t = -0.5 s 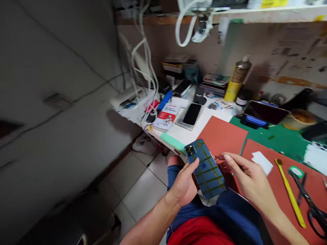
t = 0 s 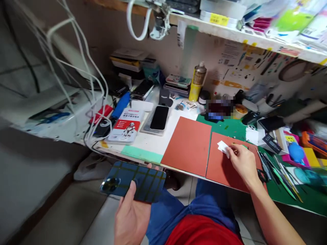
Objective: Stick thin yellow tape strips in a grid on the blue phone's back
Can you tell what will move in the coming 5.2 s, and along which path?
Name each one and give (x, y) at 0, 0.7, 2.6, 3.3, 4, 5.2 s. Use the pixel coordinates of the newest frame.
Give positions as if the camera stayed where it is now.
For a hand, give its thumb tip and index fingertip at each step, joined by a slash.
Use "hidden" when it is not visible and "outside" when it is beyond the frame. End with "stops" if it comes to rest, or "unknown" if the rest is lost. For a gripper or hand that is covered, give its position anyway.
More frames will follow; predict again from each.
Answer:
blue phone with yellow tape grid: (133, 182) (167, 156) (176, 133) (181, 145) (180, 150) (178, 151)
small white wipe: (223, 148) (237, 109) hidden (202, 158) (203, 155) (202, 161)
left hand: (132, 179)/(130, 166) (168, 151)/(163, 144) (175, 128)/(171, 122) (183, 142)/(173, 132) (180, 148)/(170, 137) (178, 148)/(173, 136)
right hand: (226, 146)/(225, 148) (242, 107)/(240, 107) (239, 79)/(232, 89) (206, 152)/(206, 152) (207, 148)/(206, 149) (207, 153)/(206, 154)

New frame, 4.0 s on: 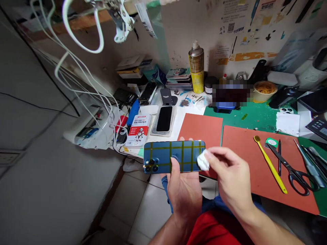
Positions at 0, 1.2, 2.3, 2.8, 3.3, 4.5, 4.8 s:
small white wipe: (203, 161) (201, 167) (201, 155) (202, 154) (202, 166) (202, 172) (206, 164)
left hand: (172, 155)/(165, 142) (170, 156)/(168, 142) (176, 160)/(173, 147) (177, 158)/(176, 145) (173, 154)/(172, 140) (171, 158)/(170, 143) (171, 160)/(171, 145)
right hand: (205, 154)/(206, 153) (205, 160)/(205, 161) (204, 158)/(199, 157) (205, 159)/(197, 159) (207, 166)/(202, 165) (206, 167)/(201, 167) (207, 159)/(205, 159)

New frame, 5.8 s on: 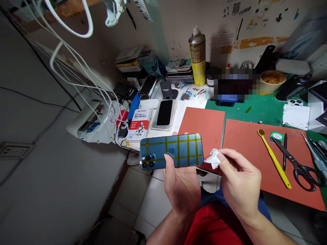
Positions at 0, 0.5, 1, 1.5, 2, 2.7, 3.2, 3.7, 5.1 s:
blue phone with yellow tape grid: (172, 151) (173, 151) (174, 150) (174, 152) (179, 159) (187, 157) (182, 157) (181, 155) (183, 154)
small white wipe: (213, 159) (202, 163) (211, 161) (205, 165) (212, 152) (205, 153) (213, 165) (214, 159) (250, 124)
left hand: (167, 152)/(166, 137) (168, 152)/(172, 137) (167, 150)/(168, 136) (169, 153)/(170, 136) (173, 159)/(174, 142) (187, 157)/(186, 145) (181, 157)/(183, 146) (177, 154)/(181, 144) (178, 152)/(174, 141)
right hand: (215, 154)/(214, 152) (204, 160)/(205, 162) (213, 158)/(214, 155) (206, 158)/(208, 157) (212, 143)/(213, 142) (205, 148)/(205, 148) (206, 154)/(206, 154) (215, 153)/(216, 152) (252, 125)/(250, 120)

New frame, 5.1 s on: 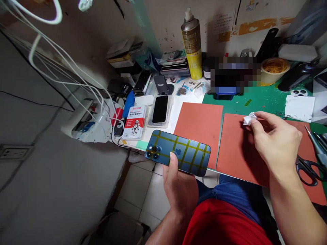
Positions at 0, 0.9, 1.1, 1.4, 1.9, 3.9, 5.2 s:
blue phone with yellow tape grid: (178, 152) (180, 152) (180, 152) (180, 151) (178, 150) (196, 146) (208, 161)
left hand: (172, 151)/(169, 139) (173, 150)/(173, 140) (173, 150)/(174, 140) (174, 150)/(172, 138) (173, 149)/(171, 137) (196, 141)/(196, 133) (207, 161)/(212, 152)
right hand: (252, 120)/(250, 114) (210, 162)/(206, 145) (215, 157)/(208, 151) (209, 164)/(207, 158) (214, 170)/(213, 170) (229, 194)/(242, 196) (246, 173)/(244, 174)

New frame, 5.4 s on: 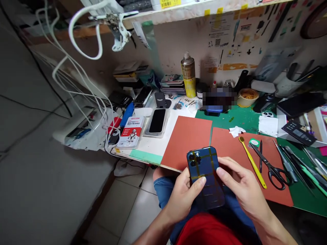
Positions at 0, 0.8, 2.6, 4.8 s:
blue phone with yellow tape grid: (205, 179) (209, 184) (210, 183) (196, 180)
left hand: (205, 176)/(208, 165) (198, 174)/(209, 167) (196, 171)/(207, 178) (180, 158)/(209, 166)
right hand: (217, 170)/(212, 163) (218, 172)/(209, 170) (286, 198)/(270, 177) unknown

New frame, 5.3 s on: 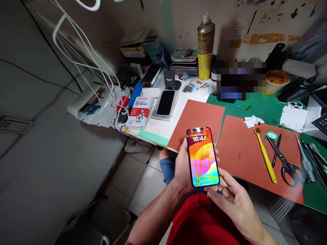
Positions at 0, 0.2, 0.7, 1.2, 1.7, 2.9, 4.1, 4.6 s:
blue phone with yellow tape grid: (203, 157) (203, 157) (202, 157) (203, 160) (203, 159) (205, 139) (205, 137) (211, 141)
left hand: (188, 137)/(214, 143) (187, 137)/(214, 143) (189, 136)/(215, 144) (189, 138)/(217, 146) (190, 137)/(216, 142) (195, 124)/(198, 120) (195, 122)/(200, 115) (196, 126)/(222, 128)
right hand: (212, 188)/(207, 169) (209, 185)/(206, 170) (221, 171)/(208, 179) (227, 181)/(219, 182) (209, 189)/(218, 170) (226, 151)/(212, 152) (194, 166)/(218, 128) (211, 166)/(218, 140)

